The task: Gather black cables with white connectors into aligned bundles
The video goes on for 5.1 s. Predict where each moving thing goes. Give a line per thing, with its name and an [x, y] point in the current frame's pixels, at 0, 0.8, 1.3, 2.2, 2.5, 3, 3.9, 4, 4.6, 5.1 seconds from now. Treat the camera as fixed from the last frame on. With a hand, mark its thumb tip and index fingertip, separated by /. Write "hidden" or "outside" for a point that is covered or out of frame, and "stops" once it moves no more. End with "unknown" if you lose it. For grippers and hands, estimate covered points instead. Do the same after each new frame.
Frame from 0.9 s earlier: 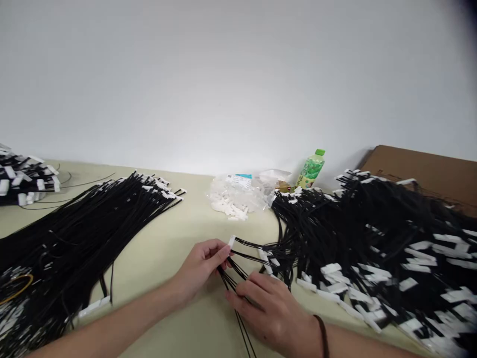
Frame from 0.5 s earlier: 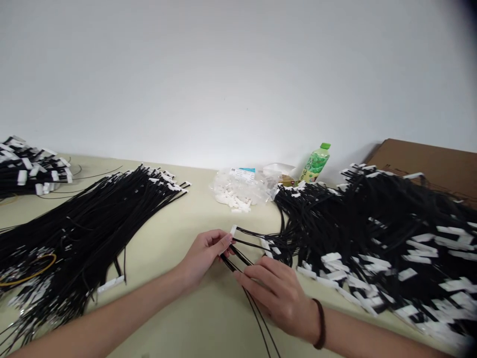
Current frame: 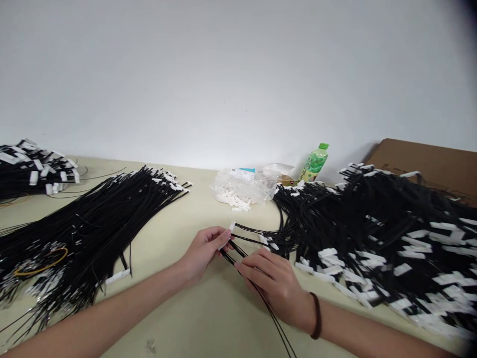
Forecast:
looped black cable bundle with white connectors: [246, 255] [247, 252] [253, 262] [252, 258] [256, 261] [254, 262] [255, 259] [255, 258] [250, 263] [251, 262]
right hand: [248, 275]/[235, 270] [244, 286]/[235, 283] [261, 249]/[245, 243] [251, 271]/[241, 275] unknown

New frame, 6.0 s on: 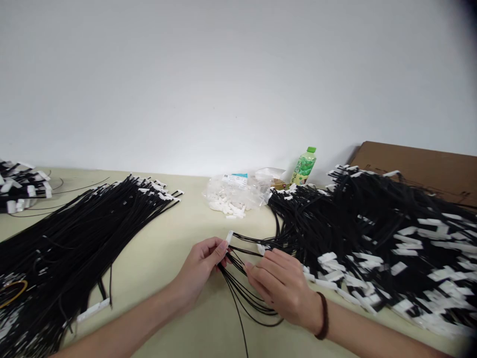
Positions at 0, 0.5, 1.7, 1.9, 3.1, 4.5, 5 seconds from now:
looped black cable bundle with white connectors: [247, 278] [244, 282] [256, 277] [256, 278] [249, 276] [247, 272] [257, 281]
right hand: [249, 268]/[256, 283] [238, 261]/[243, 274] [304, 189]/[295, 180] [281, 217]/[273, 213] [258, 260]/[259, 276] [244, 254]/[244, 262] [257, 258]/[258, 262]

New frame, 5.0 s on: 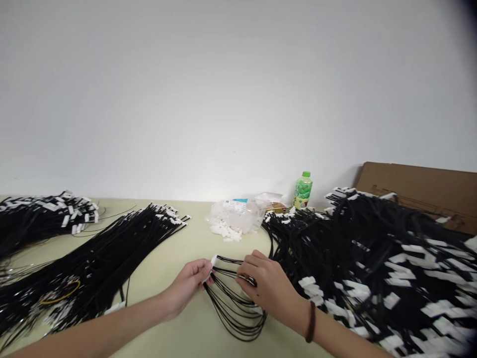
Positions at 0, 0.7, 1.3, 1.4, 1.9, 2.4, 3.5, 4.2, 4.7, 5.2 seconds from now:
looped black cable bundle with white connectors: [237, 297] [236, 307] [233, 311] [233, 311] [234, 308] [224, 304] [237, 328] [249, 335] [240, 319] [235, 305]
left hand: [214, 264]/[211, 278] [213, 277]/[213, 289] [214, 276]/[215, 289] [214, 276]/[215, 288] [214, 273]/[215, 283] [203, 278]/[203, 283] [213, 280]/[215, 285] [222, 290]/[225, 297] [218, 281]/[218, 290] [213, 276]/[213, 283]
right hand: [239, 277]/[239, 281] [243, 285]/[243, 289] [241, 300]/[239, 302] [243, 302]/[239, 303] [248, 291]/[241, 287] [244, 248]/[237, 257] [259, 341]/[229, 272] [258, 313]/[239, 293] [276, 307]/[260, 305] [260, 306]/[256, 302]

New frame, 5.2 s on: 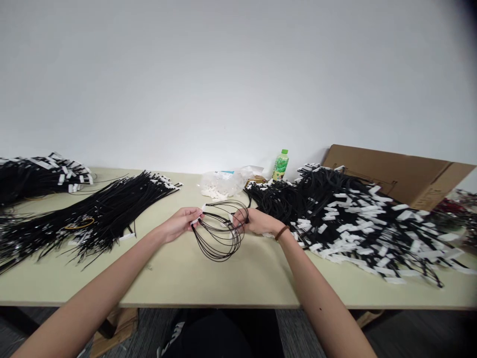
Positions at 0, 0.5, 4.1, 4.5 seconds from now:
looped black cable bundle with white connectors: [220, 231] [204, 220] [247, 216] [247, 216]
long black cable bundle with white connector: hidden hidden [120, 183] [83, 146]
left hand: [204, 212]/[204, 219] [191, 205]/[190, 206] [128, 176]/[133, 182] [76, 122]/[79, 123]
right hand: [237, 232]/[235, 230] [233, 223]/[232, 224] [277, 351]/[278, 344] [267, 288]/[270, 286]

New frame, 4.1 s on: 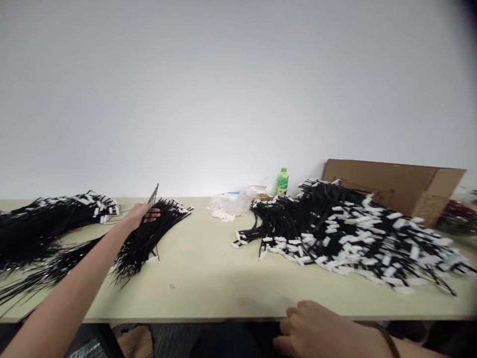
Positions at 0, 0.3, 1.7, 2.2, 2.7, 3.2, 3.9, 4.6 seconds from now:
long black cable bundle with white connector: [148, 212] [125, 186] [184, 290] [185, 295] [182, 301] [187, 301] [190, 300] [191, 299]
small white plastic connector: hidden hidden [227, 219] [223, 227] [219, 235] stops
left hand: [153, 205]/[157, 210] [122, 170]/[123, 170] [224, 230]/[220, 233] [217, 230]/[216, 229] [217, 227]/[212, 234] stops
right hand: [290, 357]/[290, 351] [276, 298]/[279, 297] [227, 222]/[227, 219] [227, 230]/[224, 229] [225, 236]/[222, 235] [223, 236]/[220, 234] stops

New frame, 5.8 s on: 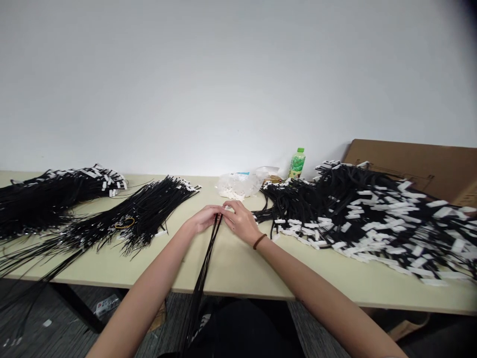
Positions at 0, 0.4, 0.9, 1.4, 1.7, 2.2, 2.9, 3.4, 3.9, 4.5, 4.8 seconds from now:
long black cable bundle with white connector: [203, 272] [203, 272] [203, 271] [204, 265] [205, 265] [209, 264] stops
left hand: [226, 213]/[227, 211] [224, 209]/[227, 208] [223, 203]/[222, 206] [216, 197]/[215, 201] stops
right hand: [227, 216]/[218, 212] [221, 221]/[216, 221] [220, 222]/[214, 221] [222, 218]/[212, 216] [224, 218]/[213, 215] [225, 216]/[214, 210] [221, 219]/[213, 214] [219, 221]/[212, 216] [219, 222]/[211, 217] [219, 222]/[212, 216] [220, 221]/[214, 214]

